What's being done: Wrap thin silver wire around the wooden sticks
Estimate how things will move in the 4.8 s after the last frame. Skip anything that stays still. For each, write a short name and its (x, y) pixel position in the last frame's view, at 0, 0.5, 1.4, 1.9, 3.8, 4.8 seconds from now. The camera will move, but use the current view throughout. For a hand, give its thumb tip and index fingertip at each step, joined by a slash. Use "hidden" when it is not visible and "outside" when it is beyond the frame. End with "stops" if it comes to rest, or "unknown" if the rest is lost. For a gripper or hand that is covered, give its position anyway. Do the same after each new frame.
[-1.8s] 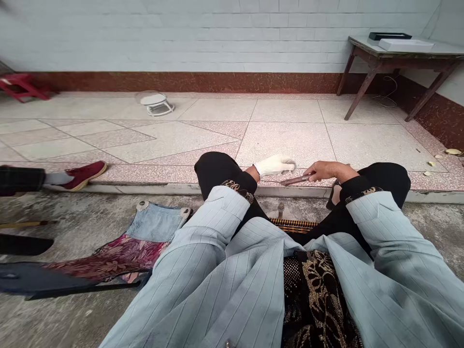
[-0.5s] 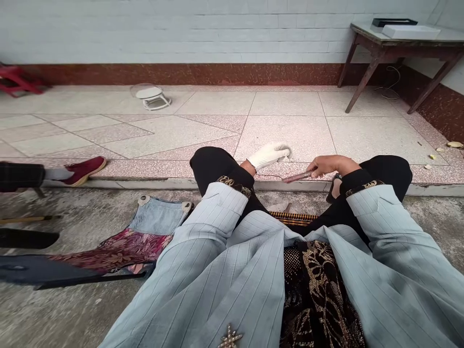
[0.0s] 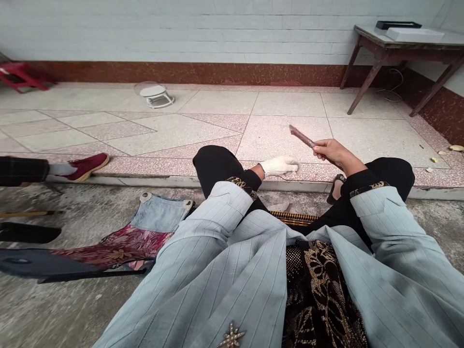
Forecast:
bundle of wooden sticks: (317, 148) (312, 181) (315, 175) (318, 146) (319, 152) (314, 157)
bundle of thin silver wire: (291, 166) (292, 165) (290, 156) (293, 166) stops
left hand: (299, 171)/(298, 174) (299, 170)/(297, 172) (296, 159)/(296, 164) (298, 171)/(295, 172) (300, 173)/(299, 177) (302, 171)/(300, 176)
right hand: (312, 151)/(311, 151) (314, 186)/(308, 187) (315, 179)/(314, 179) (313, 147)/(311, 150) (313, 154)/(312, 155) (309, 159)/(310, 161)

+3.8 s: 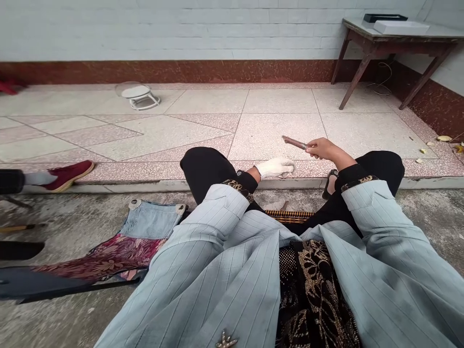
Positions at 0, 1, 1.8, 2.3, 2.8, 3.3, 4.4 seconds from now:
bundle of wooden sticks: (311, 149) (306, 155) (317, 155) (303, 164) (318, 156) (312, 143) (310, 144)
left hand: (293, 171)/(293, 175) (295, 169)/(293, 174) (292, 171)/(291, 176) (293, 165)/(293, 168) (296, 170)/(295, 174) (295, 161)/(296, 168) (288, 164)/(287, 169)
right hand: (305, 152)/(304, 152) (301, 157)/(303, 158) (304, 156)/(307, 157) (298, 168)/(294, 169) (306, 158)/(309, 159) (307, 144)/(307, 149) (303, 146)/(305, 153)

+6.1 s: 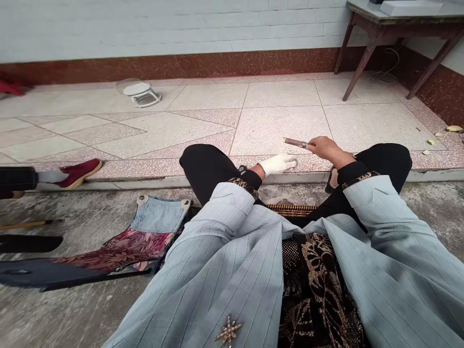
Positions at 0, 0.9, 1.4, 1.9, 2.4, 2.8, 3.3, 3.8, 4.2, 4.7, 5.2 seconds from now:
bundle of wooden sticks: (314, 147) (313, 135) (322, 147) (306, 151) (317, 140) (309, 175) (313, 137) (320, 154) (308, 152) (317, 135) (310, 175)
right hand: (305, 147)/(307, 150) (308, 130)/(309, 136) (310, 146)/(313, 148) (302, 155)/(301, 160) (310, 139)/(311, 142) (306, 179)/(309, 180) (307, 135)/(308, 140) (308, 157)/(311, 159) (305, 157)/(306, 160) (311, 132)/(310, 137) (309, 177)/(311, 179)

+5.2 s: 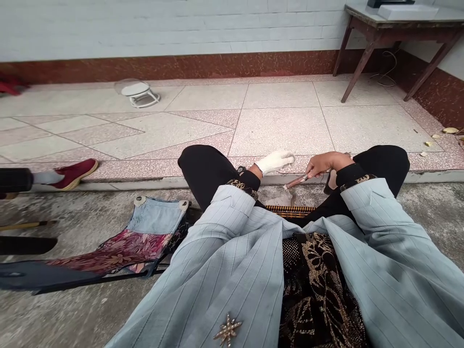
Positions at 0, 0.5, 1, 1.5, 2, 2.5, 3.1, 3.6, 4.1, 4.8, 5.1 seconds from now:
bundle of wooden sticks: (310, 175) (315, 135) (318, 162) (313, 138) (320, 152) (308, 150) (316, 131) (317, 131) (306, 143) (301, 154) (304, 155)
bundle of thin silver wire: (289, 158) (289, 158) (289, 163) (289, 159) (291, 161) (288, 161) (288, 164) stops
left hand: (293, 161)/(292, 164) (296, 159)/(295, 165) (293, 164)/(291, 167) (297, 159)/(295, 164) (300, 162)/(297, 168) (295, 156)/(296, 162) (296, 156)/(298, 158) (296, 156)/(299, 158) (297, 159)/(301, 161) (297, 152)/(296, 154) (291, 149)/(290, 151)
right hand: (309, 177)/(311, 179) (309, 135)/(307, 137) (308, 167)/(309, 169) (307, 134)/(308, 139) (308, 153)/(308, 153) (306, 152)/(305, 157) (312, 124)/(312, 130) (312, 126)/(311, 130) (296, 147)/(299, 147) (292, 161)/(295, 161) (296, 161)/(297, 160)

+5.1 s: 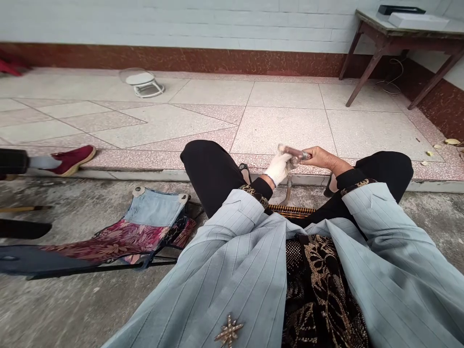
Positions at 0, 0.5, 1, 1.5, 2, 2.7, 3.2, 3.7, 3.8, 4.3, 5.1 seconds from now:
bundle of wooden sticks: (307, 157) (310, 147) (306, 150) (307, 149) (306, 148) (318, 142) (325, 143) (321, 144) (321, 144) (318, 146) (314, 130)
bundle of thin silver wire: (291, 166) (290, 159) (291, 161) (292, 164) (292, 158) (293, 160) (284, 160) (285, 160) (285, 160) (290, 163) (290, 146)
left hand: (295, 150)/(294, 152) (296, 152)/(293, 150) (297, 156)/(296, 154) (297, 157)/(295, 156) (295, 153)/(298, 154) (302, 157)/(301, 158) (291, 159)/(290, 162) unknown
right hand: (299, 163)/(300, 161) (301, 152)/(304, 150) (303, 151)/(302, 152) (302, 149)/(303, 149) (301, 150)/(303, 150) (308, 145)/(310, 141) (320, 132)/(315, 136) (313, 141)/(315, 143) (313, 142)/(314, 144) (311, 145)/(310, 146) (308, 131)/(312, 136)

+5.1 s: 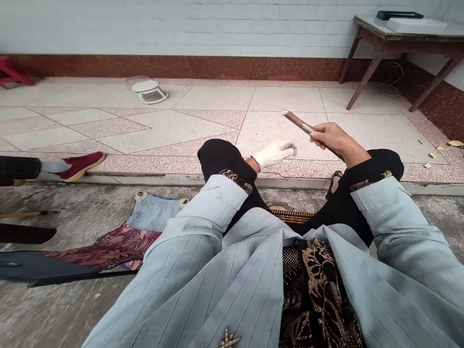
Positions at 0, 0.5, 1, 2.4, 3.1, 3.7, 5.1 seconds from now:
bundle of wooden sticks: (314, 134) (309, 173) (316, 140) (319, 151) (318, 135) (307, 175) (315, 138)
bundle of thin silver wire: (290, 150) (288, 153) (292, 154) stops
left hand: (282, 146)/(286, 143) (286, 153)/(290, 152) (295, 158)/(297, 160) (295, 164)/(297, 166) (300, 160)/(299, 166) (293, 164)/(295, 165) (300, 160)/(298, 165)
right hand: (308, 135)/(312, 140) (311, 178)/(313, 179) (309, 139)/(310, 142) (313, 152)/(314, 154) (313, 136)/(314, 139) (309, 180)/(308, 181) (311, 137)/(309, 139)

